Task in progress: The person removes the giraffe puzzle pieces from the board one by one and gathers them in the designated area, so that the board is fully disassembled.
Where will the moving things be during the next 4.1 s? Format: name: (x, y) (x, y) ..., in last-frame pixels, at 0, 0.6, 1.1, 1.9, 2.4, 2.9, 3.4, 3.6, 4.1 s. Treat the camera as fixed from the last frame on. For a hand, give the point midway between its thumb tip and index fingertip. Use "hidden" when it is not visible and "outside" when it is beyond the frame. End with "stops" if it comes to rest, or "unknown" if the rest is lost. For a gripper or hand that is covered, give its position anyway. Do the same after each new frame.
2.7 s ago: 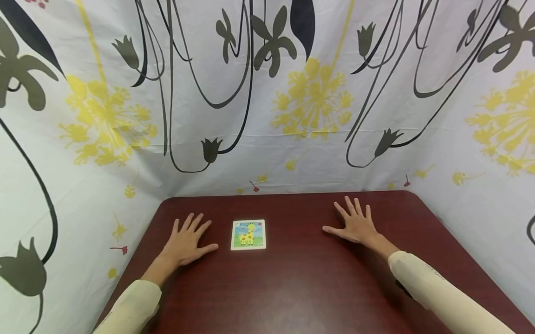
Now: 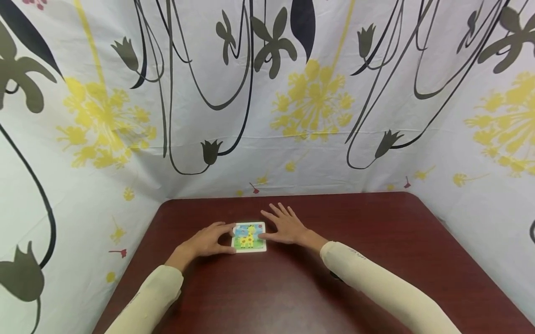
light blue sky corner puzzle piece: (240, 228) (240, 228) (240, 228) (240, 228) (239, 228) (239, 227) (239, 226) (243, 222) (267, 216)
right hand: (266, 223) (255, 224) (250, 226) (243, 229) (243, 229) (242, 228) (245, 223) (249, 218) (273, 212)

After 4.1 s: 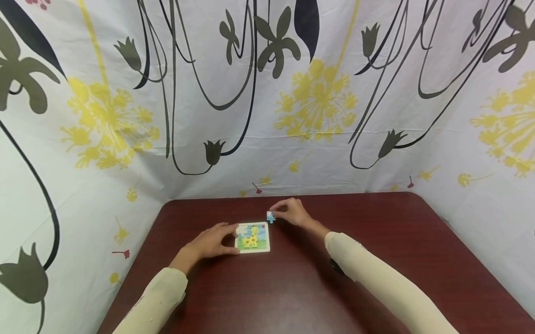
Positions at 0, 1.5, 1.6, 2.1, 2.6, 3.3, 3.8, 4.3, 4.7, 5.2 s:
right hand: (276, 212) (281, 217) (280, 218) (269, 220) (262, 224) (255, 229) (253, 230) (252, 230) (253, 230) (256, 224)

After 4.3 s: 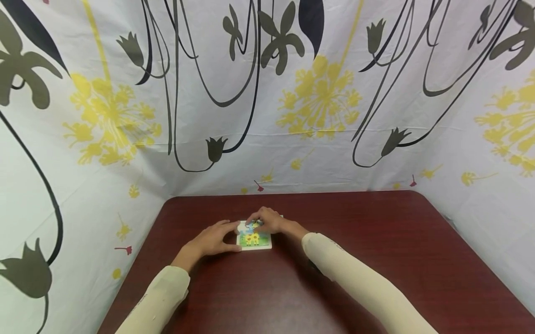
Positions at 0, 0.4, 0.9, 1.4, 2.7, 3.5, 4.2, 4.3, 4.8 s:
blue and yellow giraffe head puzzle piece: (253, 224) (254, 223) (254, 223) (268, 216) (292, 217) hidden hidden hidden (295, 217)
right hand: (254, 228) (255, 227) (258, 221) (272, 215) (297, 215) (290, 216) (274, 221) (271, 222) (264, 227)

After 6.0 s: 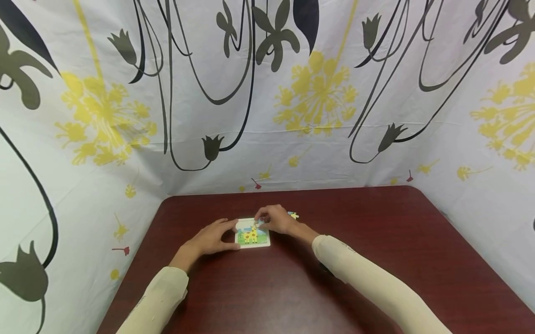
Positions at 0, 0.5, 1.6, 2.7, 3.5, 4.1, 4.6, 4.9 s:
blue corner puzzle piece with red mark: (261, 222) (268, 216) (303, 210) (307, 215) stops
right hand: (262, 224) (270, 216) (307, 210) (305, 212) (274, 221) (254, 226) (249, 232) (250, 232)

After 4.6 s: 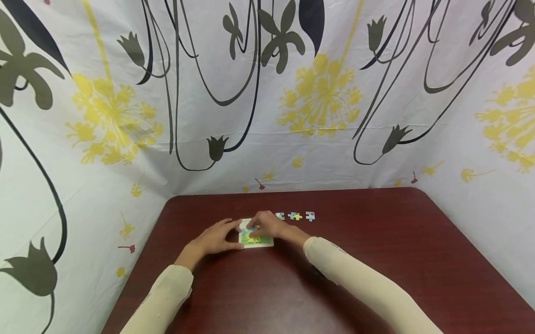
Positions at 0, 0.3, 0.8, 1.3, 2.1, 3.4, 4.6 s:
blue and green edge puzzle piece: (246, 232) (246, 231) (246, 230) (247, 227) (260, 223) (282, 228) hidden
right hand: (253, 232) (253, 232) (253, 230) (255, 228) (267, 223) (290, 227) (270, 226)

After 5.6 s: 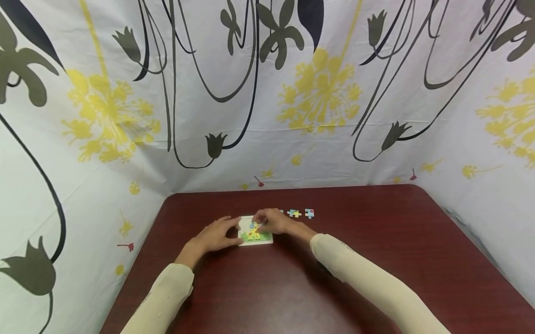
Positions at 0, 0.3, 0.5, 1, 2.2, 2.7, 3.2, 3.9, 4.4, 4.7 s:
yellow giraffe neck puzzle piece: (254, 228) (255, 228) (254, 228) (254, 227) (267, 223) (286, 221) (295, 223) (296, 226) stops
right hand: (260, 228) (260, 227) (260, 227) (260, 226) (273, 218) (291, 215) (301, 218) (301, 222) (296, 221) (287, 222)

